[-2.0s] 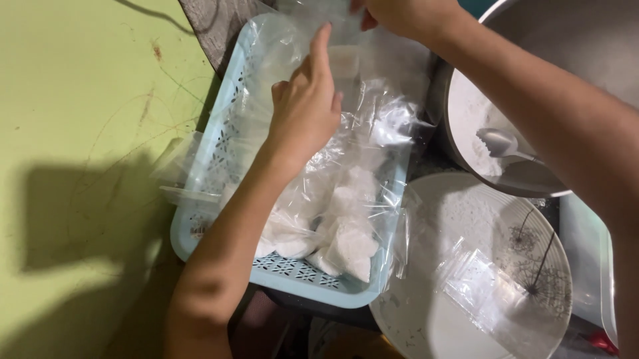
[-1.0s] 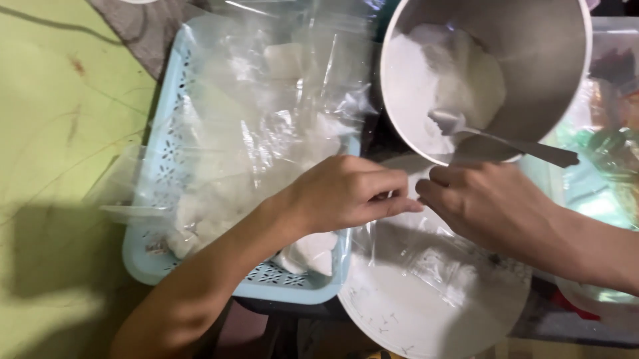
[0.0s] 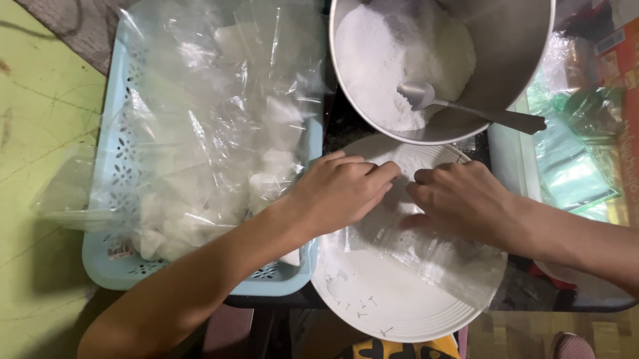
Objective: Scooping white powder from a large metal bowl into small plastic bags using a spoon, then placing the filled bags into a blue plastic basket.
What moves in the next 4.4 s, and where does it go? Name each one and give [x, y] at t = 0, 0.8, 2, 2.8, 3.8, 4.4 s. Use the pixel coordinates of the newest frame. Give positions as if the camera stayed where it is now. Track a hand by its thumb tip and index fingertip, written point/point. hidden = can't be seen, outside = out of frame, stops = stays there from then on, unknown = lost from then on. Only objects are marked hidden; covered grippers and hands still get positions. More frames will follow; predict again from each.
small clear plastic bag: [404, 219] [387, 202] [391, 189] [388, 197] stops
left hand: [385, 182]/[392, 170] [392, 191]/[395, 164] [386, 193]/[379, 190] [386, 200]/[399, 188] [409, 205]/[414, 166] [402, 193]/[406, 161]
right hand: [406, 223]/[426, 202] [411, 180]/[404, 178] [426, 160]/[445, 96] [413, 184]/[418, 119] [423, 157]/[431, 102] [413, 174]/[417, 124]

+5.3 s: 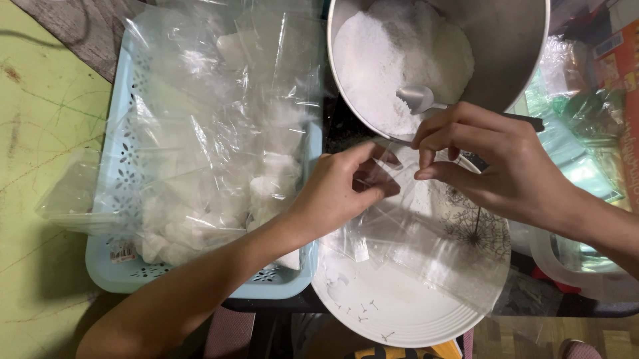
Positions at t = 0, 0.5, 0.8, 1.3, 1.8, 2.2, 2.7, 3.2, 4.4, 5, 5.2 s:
metal spoon: [459, 110] [459, 110] [459, 110] [462, 109] [453, 85] [452, 72] [451, 57] [440, 93] [492, 96] [500, 126] [479, 134]
left hand: [398, 194]/[397, 168] [399, 198]/[399, 178] [397, 201]/[396, 187] [402, 206]/[400, 188] [402, 206]/[399, 191] [402, 206]/[398, 191] [402, 206]/[398, 192] [401, 203]/[398, 191] [399, 196]/[392, 174] [398, 198]/[395, 177] [397, 200]/[394, 183]
right hand: [420, 174]/[420, 157] [421, 177]/[404, 173] [419, 194]/[403, 174] [457, 111]/[455, 90] [485, 72]/[485, 87] [522, 63]/[515, 91] [474, 57]/[476, 59] [440, 89]/[444, 87] [516, 103]/[524, 87] [526, 134]/[532, 114] [499, 144]/[504, 121]

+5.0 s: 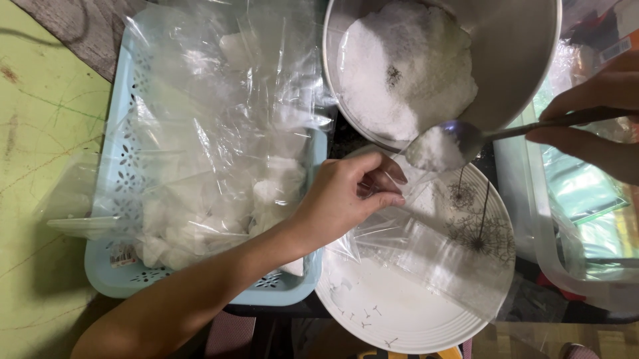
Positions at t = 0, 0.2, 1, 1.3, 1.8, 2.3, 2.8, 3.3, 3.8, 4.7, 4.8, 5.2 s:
metal spoon: [509, 133] [489, 141] [448, 99] [450, 96] [455, 96] [454, 112] [458, 114] [456, 124] [481, 119] [465, 143] [464, 143] [499, 126]
left hand: [404, 203]/[400, 182] [402, 204]/[399, 187] [401, 204]/[406, 179] [401, 205]/[408, 182] [400, 203]/[408, 180] [402, 203]/[405, 178] [404, 202]/[405, 177] [405, 201]/[405, 177] [403, 202]/[405, 179] [399, 200]/[358, 205] [399, 199]/[362, 203] [400, 200]/[389, 191]
right hand: [533, 139]/[540, 119] [507, 149]/[512, 126] [453, 92]/[448, 96] [459, 92]/[452, 87] [479, 92]/[471, 92] [476, 107]/[467, 103] [480, 112]/[477, 107] [474, 121]/[473, 119] [492, 117]/[498, 110] [475, 144]/[485, 133] [472, 142]/[483, 133] [511, 126]/[514, 114]

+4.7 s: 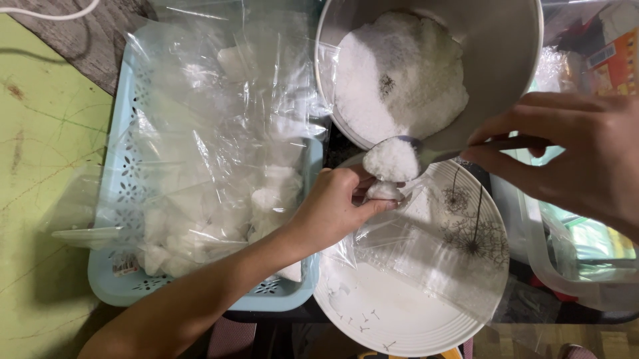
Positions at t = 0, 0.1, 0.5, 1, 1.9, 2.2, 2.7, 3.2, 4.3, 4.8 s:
metal spoon: [457, 152] [456, 152] [490, 134] [483, 149] [438, 81] [428, 107] [441, 91] [480, 115] [455, 81] [440, 97]
left hand: [396, 207]/[356, 212] [396, 206]/[360, 210] [397, 207]/[386, 198] [402, 208]/[395, 190] [399, 213]/[402, 187] stops
right hand: [467, 153]/[477, 142] [464, 151]/[474, 142] [502, 134]/[504, 123] [502, 151]/[507, 141] [476, 75]/[449, 83] [430, 111]/[426, 100] [464, 91]/[458, 82] [499, 115]/[493, 100] [469, 79]/[473, 87] [459, 97]/[447, 88]

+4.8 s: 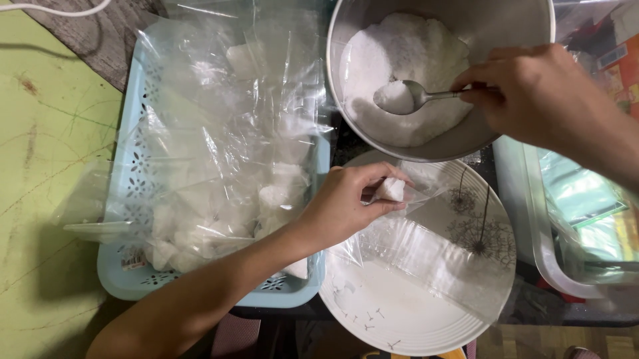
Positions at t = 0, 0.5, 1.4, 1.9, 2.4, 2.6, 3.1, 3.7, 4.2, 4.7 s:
metal spoon: [449, 95] [487, 114] [482, 128] [444, 119] [452, 119] stops
small clear plastic bag: [391, 194] [391, 194] [396, 192] [397, 195] [393, 191] [394, 192] [396, 196] [396, 197] [402, 190] [420, 181]
left hand: [404, 210]/[410, 186] [405, 210]/[409, 185] [405, 207]/[402, 185] [407, 216]/[409, 182] [407, 209]/[403, 193] [404, 208]/[406, 186] [406, 195]/[414, 191] [406, 200]/[400, 213] [408, 205]/[422, 201] [404, 209]/[415, 208]
right hand: [469, 95]/[456, 86] [508, 111]/[498, 99] [506, 124]/[505, 121] [468, 121]/[444, 124] [411, 214]/[409, 174] [413, 198]/[420, 188] [411, 197]/[422, 191] [417, 209]/[429, 199] [415, 198]/[420, 180] [474, 158]/[481, 144]

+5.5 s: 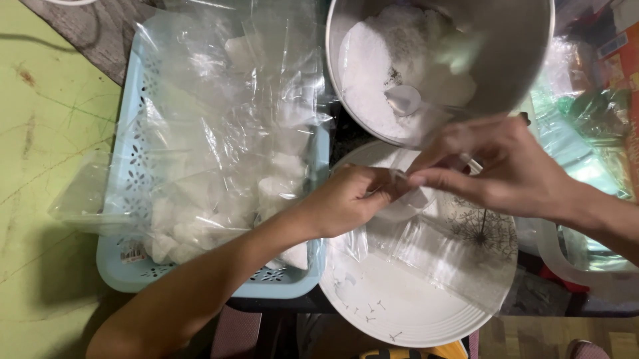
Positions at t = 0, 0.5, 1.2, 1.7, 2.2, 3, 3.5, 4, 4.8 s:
small clear plastic bag: [407, 184] [398, 190] [336, 111] [285, 83] [241, 58] stops
small clear plastic bag: hidden hidden hidden hidden hidden [418, 241] [410, 233] [397, 219] [382, 215]
left hand: [399, 195]/[413, 199] [393, 190]/[414, 190] [81, 2]/outside [120, 18]/[161, 19] [220, 56]/[271, 80] [392, 203]/[387, 196] [390, 204]/[393, 196] [391, 212]/[398, 175] [387, 202]/[396, 163]
right hand: [416, 183]/[414, 181] [419, 177]/[416, 170] [326, 66]/[327, 64] unknown

